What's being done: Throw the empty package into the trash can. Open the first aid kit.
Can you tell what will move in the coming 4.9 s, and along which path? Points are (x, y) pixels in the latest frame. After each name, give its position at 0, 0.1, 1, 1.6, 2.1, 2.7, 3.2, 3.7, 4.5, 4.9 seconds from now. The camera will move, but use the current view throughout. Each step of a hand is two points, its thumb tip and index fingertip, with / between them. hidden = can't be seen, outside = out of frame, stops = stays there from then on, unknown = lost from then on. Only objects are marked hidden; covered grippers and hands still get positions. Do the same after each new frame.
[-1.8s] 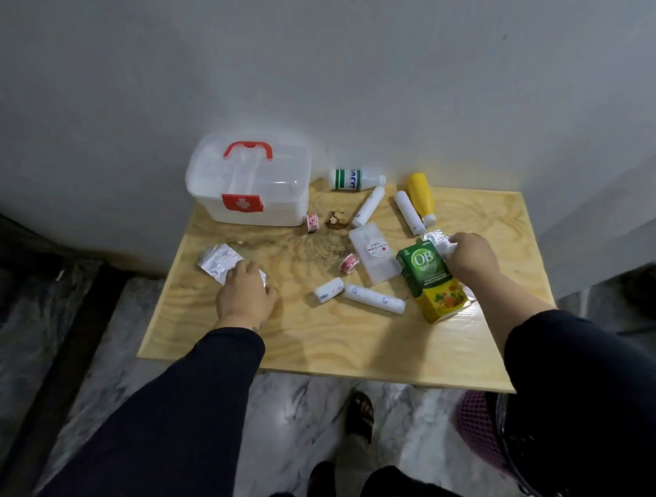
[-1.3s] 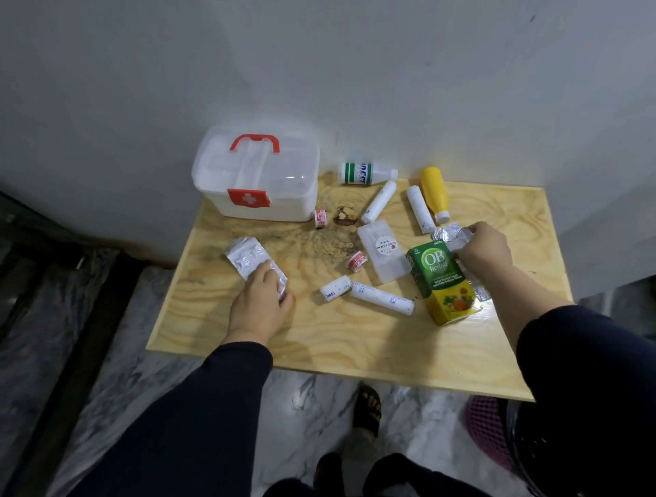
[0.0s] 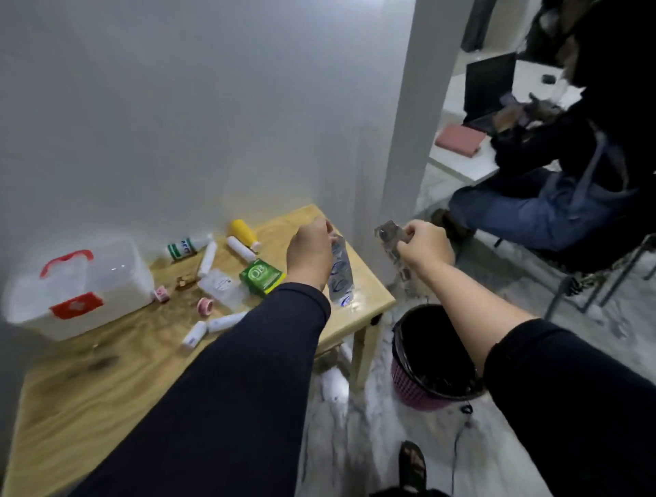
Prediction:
silver blister pack: (340, 271) (369, 275) (425, 379) (425, 379) hidden hidden hidden hidden hidden hidden
silver blister pack: (394, 246) (424, 268) (415, 363) (415, 363) hidden hidden hidden hidden hidden hidden
clear first aid kit lid with red handle: (70, 279) (70, 279) (70, 279) (70, 279) (70, 279) (70, 279) (71, 276) (31, 284) (35, 241) (28, 240)
left hand: (328, 232)/(330, 234) (364, 235)/(366, 237) (448, 295)/(443, 289) (355, 266)/(348, 252) (118, 343)/(111, 329) (41, 321)/(20, 280) (39, 320)/(21, 277) (4, 313)/outside outside outside
right hand: (403, 241)/(399, 241) (435, 249)/(432, 249) (478, 305)/(476, 297) (395, 267)/(397, 248) (186, 318)/(188, 297) (76, 309)/(57, 279) (92, 313)/(68, 282) (58, 304)/(37, 291) (87, 307)/(117, 269) (84, 302)/(117, 265)

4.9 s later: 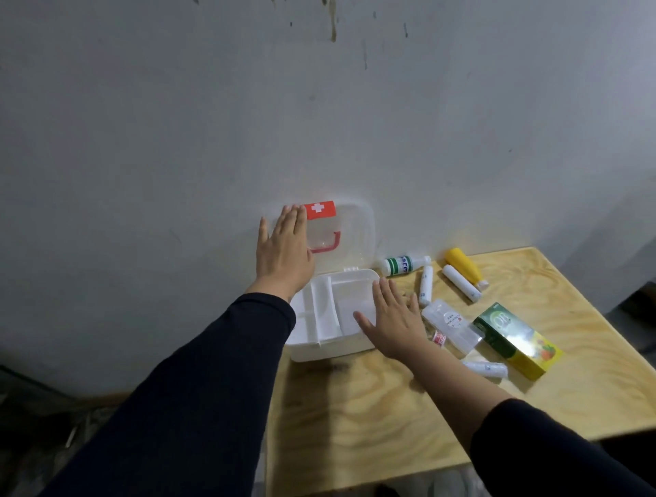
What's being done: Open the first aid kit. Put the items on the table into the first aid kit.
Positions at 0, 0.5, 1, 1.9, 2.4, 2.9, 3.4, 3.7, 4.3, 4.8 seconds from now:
green and yellow medicine box: (518, 340) (518, 340) (518, 333) (395, 264) (359, 283) (331, 309) (343, 304) (347, 306) stops
flat translucent bottle: (452, 326) (452, 326) (452, 326) (452, 326) (452, 326) (452, 326) (452, 326) (452, 326) (449, 320) (456, 299)
left hand: (305, 241)/(297, 202) (414, 317)/(422, 296) (464, 339)/(465, 320) (335, 317)/(301, 291) (340, 322)/(289, 292) (311, 319)/(263, 291) (333, 313)/(284, 284) (334, 311)/(286, 285) (344, 315)/(309, 295) (341, 316)/(309, 295)
right hand: (354, 307)/(376, 276) (495, 347)/(505, 328) (535, 361)/(545, 345) (407, 271)/(408, 228) (368, 287)/(366, 245) (339, 316)/(339, 286) (349, 313)/(347, 295) (354, 301)/(351, 285) (453, 338)/(468, 321) (467, 325)/(477, 299)

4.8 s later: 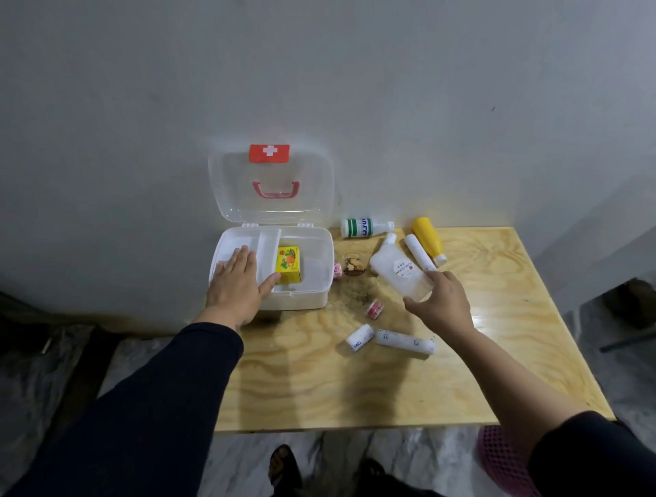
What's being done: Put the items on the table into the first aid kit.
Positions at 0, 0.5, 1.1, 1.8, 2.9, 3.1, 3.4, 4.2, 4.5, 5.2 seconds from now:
flat translucent bottle: (401, 272) (315, 247) (289, 249) stops
yellow bottle with white cap: (428, 239) (428, 239) (428, 239) (428, 239) (442, 233) (451, 237) (395, 215) (311, 253) (312, 246) (312, 246)
white bottle with green label: (365, 227) (365, 227) (365, 227) (365, 227) (365, 227) (365, 227) (365, 227) (365, 227) (365, 227) (378, 223)
left hand: (275, 273)/(249, 247) (276, 272)/(249, 247) (274, 270)/(249, 246) (283, 251)/(261, 230) (399, 260)/(396, 251) (390, 253)/(387, 251) (336, 244)/(340, 228) (288, 280)/(264, 241) (287, 255)/(271, 247) (372, 218)/(371, 218)
right hand: (404, 299)/(424, 274) (329, 263)/(339, 236) (309, 257)/(304, 245) (328, 233)/(322, 221) (460, 234)/(462, 224) (460, 219)/(459, 207) (402, 192)/(406, 174) (319, 237)/(314, 220) (331, 226)/(331, 213) (397, 226)/(388, 216)

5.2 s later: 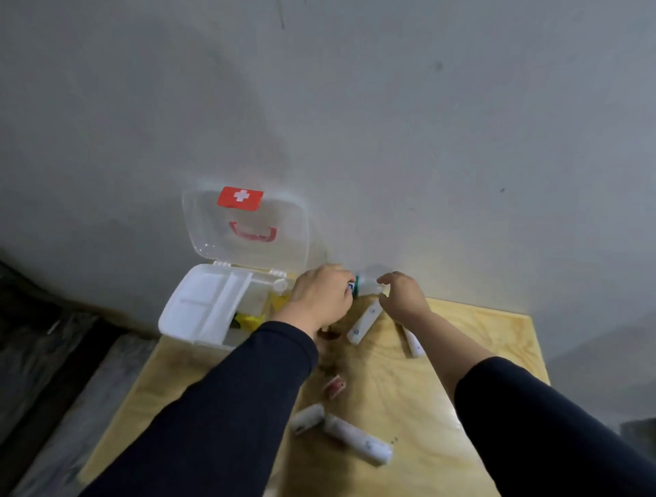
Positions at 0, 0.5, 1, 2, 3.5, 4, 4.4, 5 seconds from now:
white bottle with green label: (362, 286) (358, 285) (378, 302) (271, 329) (272, 322) stops
long white bandage roll: (413, 341) (413, 341) (413, 341) (413, 341) (406, 314) (346, 330) (336, 276) (234, 296)
long white bandage roll: (365, 321) (365, 321) (365, 321) (365, 321) (365, 321) (347, 308) (330, 295) hidden
left hand: (347, 284)/(350, 281) (354, 319)/(355, 302) (341, 340)/(350, 315) (239, 349)/(228, 304) (236, 335)/(231, 300) (238, 330)/(231, 294) (240, 328)/(231, 290) (207, 338)/(200, 288)
right hand: (384, 292)/(379, 278) (380, 292)/(381, 279) (385, 284)/(390, 265) (276, 317)/(280, 295) (416, 324)/(422, 308) (367, 333)/(353, 327) (327, 279)/(336, 281) (227, 303)/(242, 296)

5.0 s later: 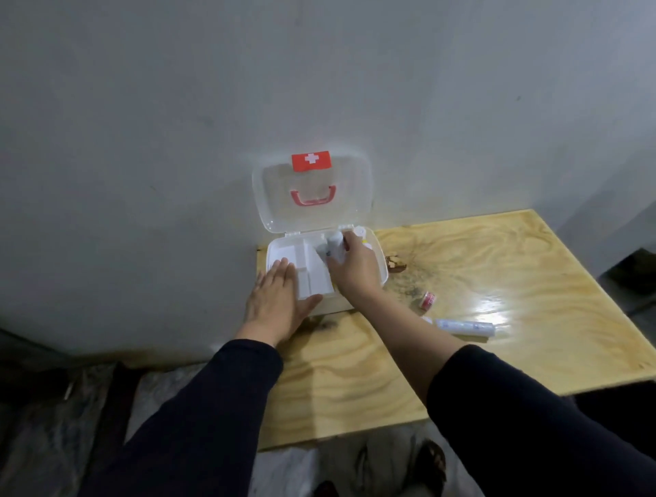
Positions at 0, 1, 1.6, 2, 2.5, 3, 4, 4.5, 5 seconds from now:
long white bandage roll: (335, 245) (337, 270) stops
long white bandage roll: (465, 328) (465, 328) (422, 335) (395, 320) (356, 298) (296, 258) (315, 268) stops
short white bandage roll: (412, 331) (412, 331) (412, 331) (373, 327) hidden hidden hidden hidden hidden
small red and white tape roll: (427, 300) (427, 300) (427, 300) (427, 300) (427, 300) (427, 300) (427, 300) (420, 274) (412, 247)
left hand: (320, 291)/(287, 258) (317, 292)/(288, 259) (318, 292)/(289, 259) (318, 293)/(289, 260) (321, 293)/(279, 250) (300, 295)/(269, 256) (323, 286)/(298, 256) stops
right hand: (331, 253)/(338, 245) (455, 326)/(443, 303) (439, 342)/(420, 311) (383, 334)/(371, 316) (345, 297)/(348, 286) (287, 262)/(296, 248) (422, 276)/(410, 265) (409, 289)/(402, 277) (387, 263)/(382, 270)

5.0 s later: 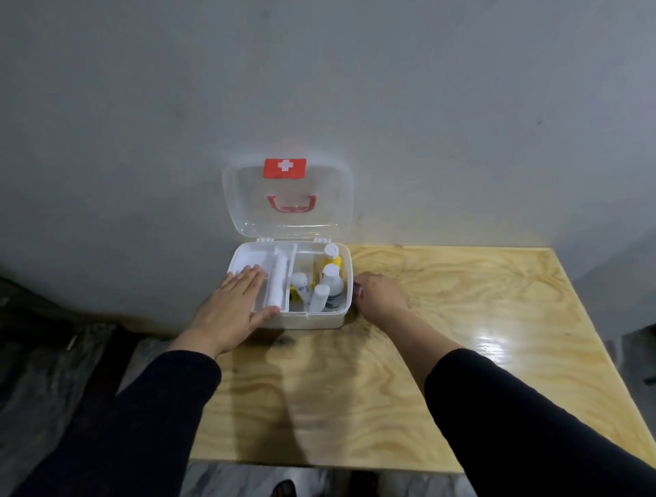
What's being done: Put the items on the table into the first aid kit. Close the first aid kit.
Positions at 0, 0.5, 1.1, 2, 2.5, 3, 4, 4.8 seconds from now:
clear first aid kit lid with red handle: (289, 201) (289, 201) (289, 201) (289, 201) (289, 201) (289, 201) (279, 246) (291, 262)
small red and white tape roll: (380, 278) (380, 244) (258, 256) (244, 263) (249, 263) (256, 269) (256, 269) hidden
small red and white tape roll: (358, 291) (367, 243) (255, 253) (247, 252) (252, 252) (252, 252) hidden hidden
left hand: (279, 303)/(264, 263) (279, 304)/(265, 263) (271, 308)/(240, 250) (269, 305)/(231, 249) (274, 307)/(234, 248) (274, 308)/(234, 246) (226, 256)/(209, 215) (274, 293)/(255, 241)
right hand: (360, 287)/(356, 293) (364, 252)/(371, 231) (261, 254)/(253, 238) (241, 265)/(245, 260) (257, 268)/(253, 267) (282, 220)/(276, 199) (288, 272)/(287, 240) (302, 299)/(312, 254)

